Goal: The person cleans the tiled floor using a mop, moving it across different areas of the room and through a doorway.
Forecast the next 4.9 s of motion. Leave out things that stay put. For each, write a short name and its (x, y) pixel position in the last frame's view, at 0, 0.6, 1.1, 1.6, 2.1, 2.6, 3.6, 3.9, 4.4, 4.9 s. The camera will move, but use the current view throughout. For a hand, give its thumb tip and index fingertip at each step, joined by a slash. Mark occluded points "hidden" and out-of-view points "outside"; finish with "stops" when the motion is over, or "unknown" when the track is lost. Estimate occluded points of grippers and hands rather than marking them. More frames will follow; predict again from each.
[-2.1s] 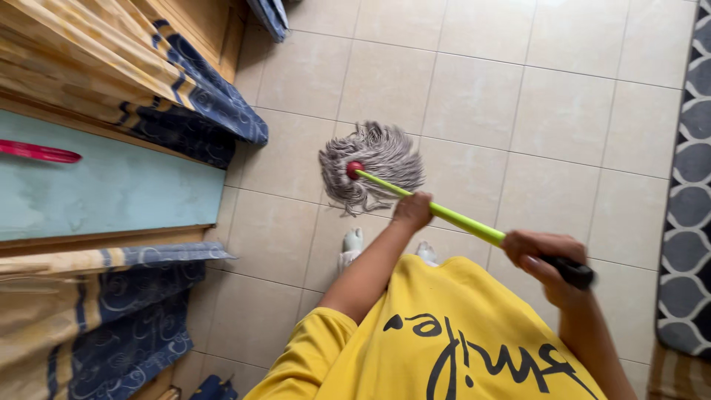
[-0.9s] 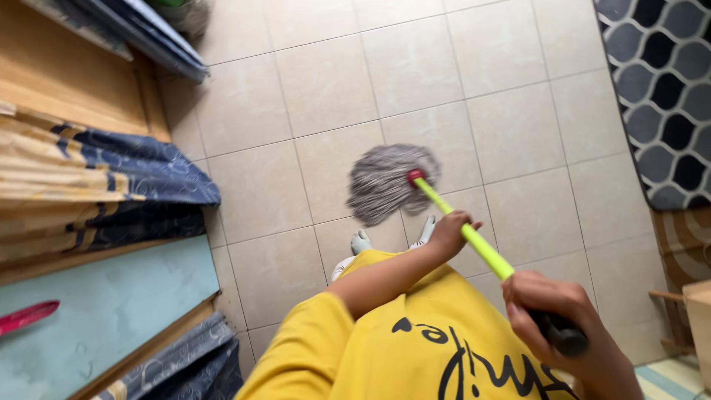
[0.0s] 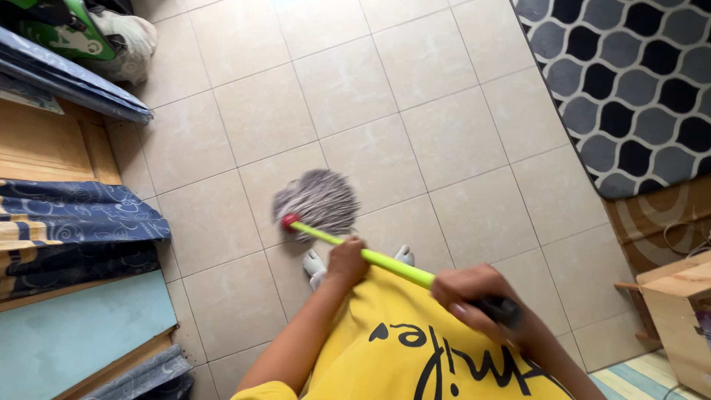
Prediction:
string mop with lime-green handle: (331, 239) (431, 218) (556, 167) (627, 134) (668, 158) (679, 181) (686, 240) outside (635, 253) (431, 301)
left hand: (367, 253)/(366, 252) (439, 250)/(443, 248) (529, 213)/(538, 212) (581, 187)/(587, 188) (617, 216)/(621, 215) (634, 236)/(636, 235) (647, 277)/(653, 275) (670, 274)/(674, 270) (638, 283)/(629, 282) (437, 289)/(438, 288)
right hand: (461, 314)/(470, 310) (584, 309)/(587, 318) (684, 249)/(683, 261) outside outside outside outside outside outside (594, 328)/(593, 334)

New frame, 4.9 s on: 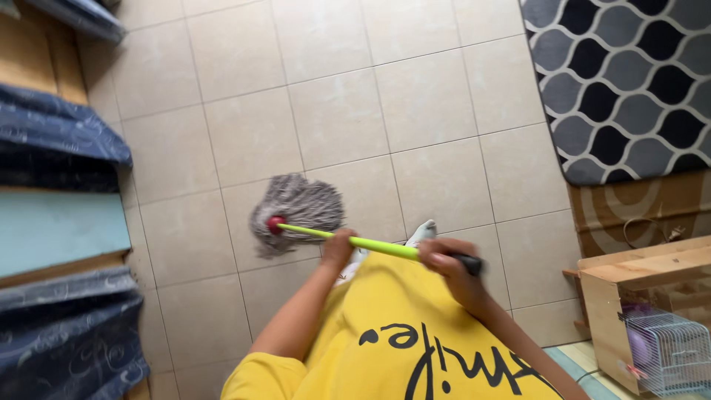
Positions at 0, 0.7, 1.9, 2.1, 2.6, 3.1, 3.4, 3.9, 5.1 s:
string mop with lime-green handle: (324, 234) (369, 200) (214, 209) (233, 194) (243, 170) (120, 186) (69, 211) (161, 216) (136, 263)
left hand: (355, 235)/(357, 235) (415, 202)/(412, 205) (267, 200)/(262, 205) (283, 180)/(288, 188) (322, 175)/(320, 178) (203, 179)/(208, 180) (151, 200)/(150, 201) (235, 197)/(241, 199) (208, 241)/(212, 240)
right hand: (438, 259)/(440, 267) (440, 289)/(438, 299) (281, 211)/(284, 213) (302, 192)/(301, 192) (234, 220)/(243, 224) (105, 218)/(116, 220) (68, 235)/(68, 236) (184, 235)/(181, 234) (154, 316)/(164, 313)

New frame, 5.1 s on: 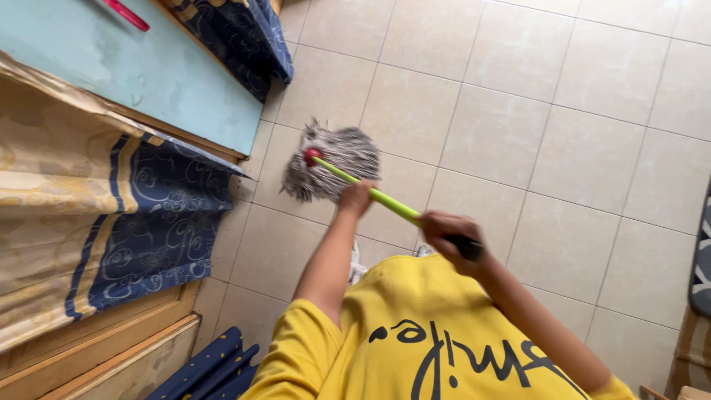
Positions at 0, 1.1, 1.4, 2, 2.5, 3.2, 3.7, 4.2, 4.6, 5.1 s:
string mop with lime-green handle: (350, 179) (362, 242) (304, 230) (282, 227) (485, 294) (571, 359) (480, 312) (668, 357) outside outside
left hand: (375, 189)/(377, 190) (410, 276)/(407, 273) (348, 254)/(347, 253) (312, 237)/(314, 239) (491, 313)/(485, 310) (555, 386)/(551, 381) (456, 314)/(460, 313) (596, 374)/(612, 379) (659, 369)/(666, 372) (613, 374)/(622, 376)
right hand: (434, 241)/(440, 242) (426, 366)/(433, 377) (338, 339)/(351, 341) (334, 305)/(338, 309) outside outside outside outside outside outside

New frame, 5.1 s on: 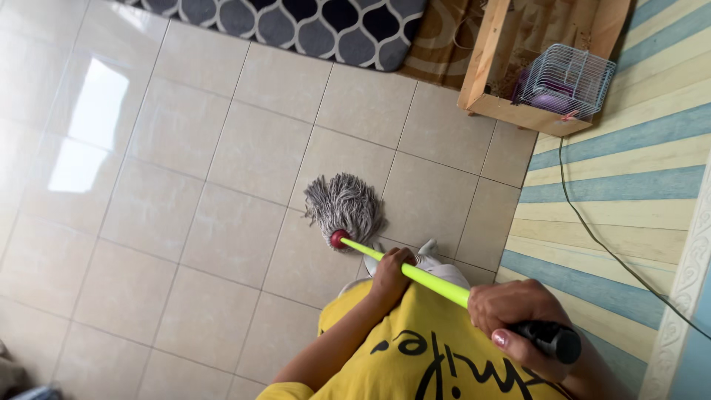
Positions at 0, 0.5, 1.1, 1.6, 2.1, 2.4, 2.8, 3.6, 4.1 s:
string mop with lime-green handle: (375, 254) (449, 147) (513, 192) (563, 196) (575, 221) (553, 301) (515, 370) (495, 212) (471, 371)
left hand: (411, 266)/(412, 261) (452, 175)/(456, 174) (499, 227)/(502, 226) (528, 230)/(533, 232) (527, 251)/(532, 257) (514, 339)/(518, 342) (468, 399)/(469, 399) (456, 226)/(463, 227) (434, 383)/(436, 383)
right hand: (503, 347)/(524, 340) (520, 234)/(529, 245) (662, 313)/(673, 324) (673, 320)/(662, 326) (621, 354)/(619, 344) outside outside (493, 333)/(489, 338) outside

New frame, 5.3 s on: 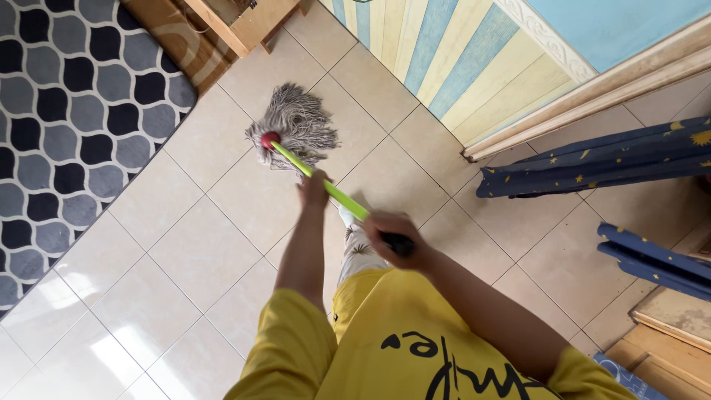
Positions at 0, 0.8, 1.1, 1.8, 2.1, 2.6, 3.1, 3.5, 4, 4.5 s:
string mop with lime-green handle: (307, 171) (360, 251) (289, 276) (426, 243) (528, 296) (641, 375) (550, 285) (580, 301) (705, 395) outside
left hand: (330, 177)/(330, 178) (389, 265)/(389, 263) (313, 269)/(313, 267) (423, 251)/(432, 253) (498, 300)/(506, 304) (582, 371)/(585, 371) (512, 279)/(519, 279) (537, 301)/(546, 304) (622, 385)/(632, 395) outside
right hand: (375, 242)/(382, 241) (472, 382)/(485, 375) (347, 364)/(363, 359) (494, 399)/outside outside outside outside outside outside outside

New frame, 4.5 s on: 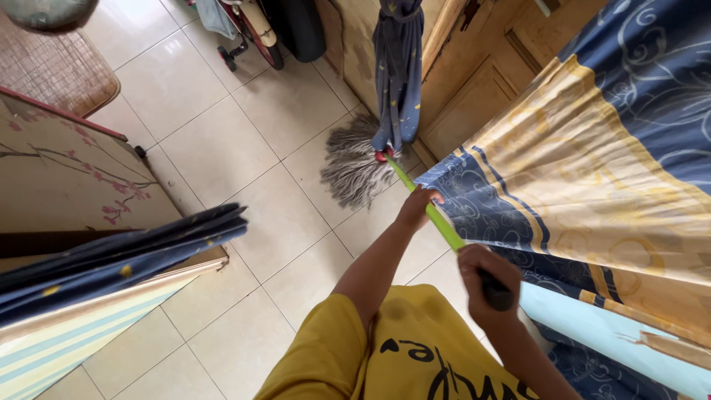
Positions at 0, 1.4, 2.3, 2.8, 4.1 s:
string mop with lime-green handle: (410, 184) (452, 259) (564, 319) (532, 295) (338, 381)
left hand: (432, 204)/(438, 203) (463, 254)/(469, 253) (574, 338)/(578, 339) (546, 307)/(542, 306) (347, 329)/(350, 324)
right hand: (464, 267)/(465, 271) (593, 343)/(601, 352) outside outside outside

